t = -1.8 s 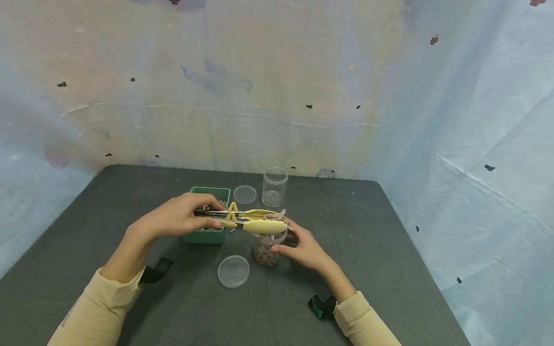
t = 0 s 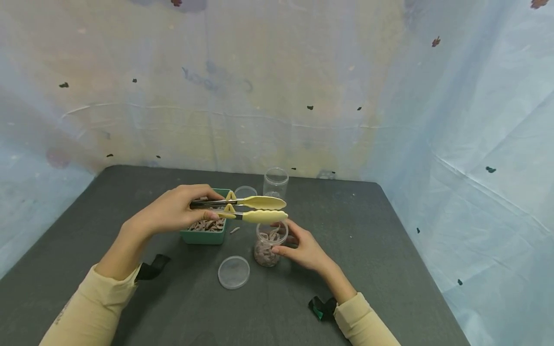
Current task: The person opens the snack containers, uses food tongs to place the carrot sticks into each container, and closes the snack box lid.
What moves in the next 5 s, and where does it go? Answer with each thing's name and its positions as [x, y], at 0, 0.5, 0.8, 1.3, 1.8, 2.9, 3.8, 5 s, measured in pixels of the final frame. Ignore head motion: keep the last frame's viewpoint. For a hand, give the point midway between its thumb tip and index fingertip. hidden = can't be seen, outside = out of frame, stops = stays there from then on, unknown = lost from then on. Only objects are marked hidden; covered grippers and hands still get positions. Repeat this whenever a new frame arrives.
yellow-tipped metal food tongs: [237, 209] [196, 197] [183, 198] [182, 202] [189, 204] [189, 208] [190, 205] [175, 197]
bunch of brownish snack sticks: hidden hidden hidden hidden hidden hidden [214, 214] [214, 202]
left hand: [216, 211] [176, 198] [164, 199] [169, 199] [177, 201] [175, 211] [174, 205] [156, 199]

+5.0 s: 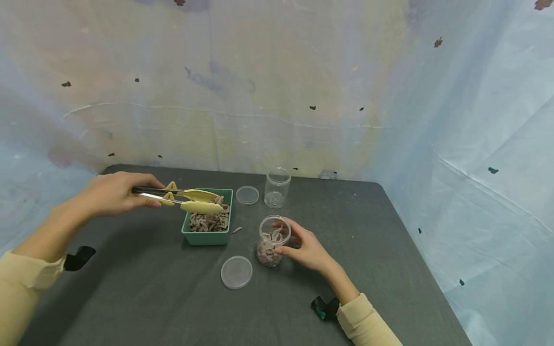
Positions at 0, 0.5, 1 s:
yellow-tipped metal food tongs: [177, 197] [177, 189] [192, 185]
bunch of brownish snack sticks: [216, 202] [218, 190] [237, 187]
left hand: [158, 199] [156, 190] [172, 187]

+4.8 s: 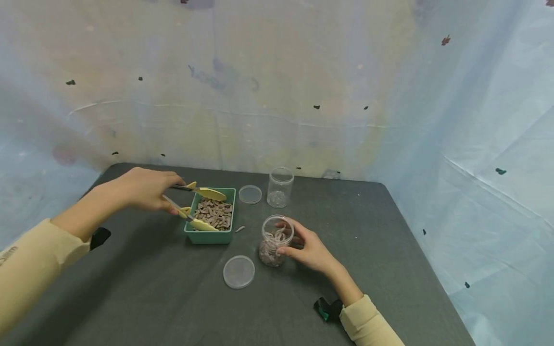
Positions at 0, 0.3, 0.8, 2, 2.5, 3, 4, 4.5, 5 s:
yellow-tipped metal food tongs: [193, 204] [197, 205] [199, 207] [195, 206] [190, 203] [186, 202] [185, 192] [199, 187] [223, 196]
bunch of brownish snack sticks: hidden hidden hidden [222, 211] [223, 208] [220, 204] [225, 194] [241, 188] [267, 197]
left hand: [179, 200] [185, 201] [186, 205] [178, 205] [172, 204] [168, 204] [166, 194] [180, 190] [204, 200]

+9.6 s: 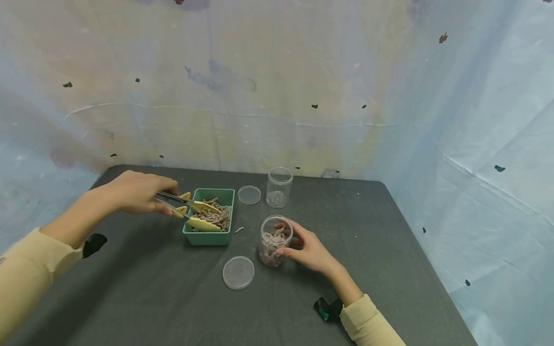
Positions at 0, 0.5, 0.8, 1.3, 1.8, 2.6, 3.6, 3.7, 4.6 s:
yellow-tipped metal food tongs: [188, 209] [185, 206] [184, 205] [183, 204] [184, 206] [180, 200] [185, 185] [190, 185] [234, 210]
bunch of brownish snack sticks: hidden hidden hidden hidden [216, 216] [220, 207] [231, 189] [237, 189] [280, 219]
left hand: [172, 208] [168, 205] [166, 204] [166, 203] [167, 207] [163, 202] [164, 186] [169, 186] [214, 211]

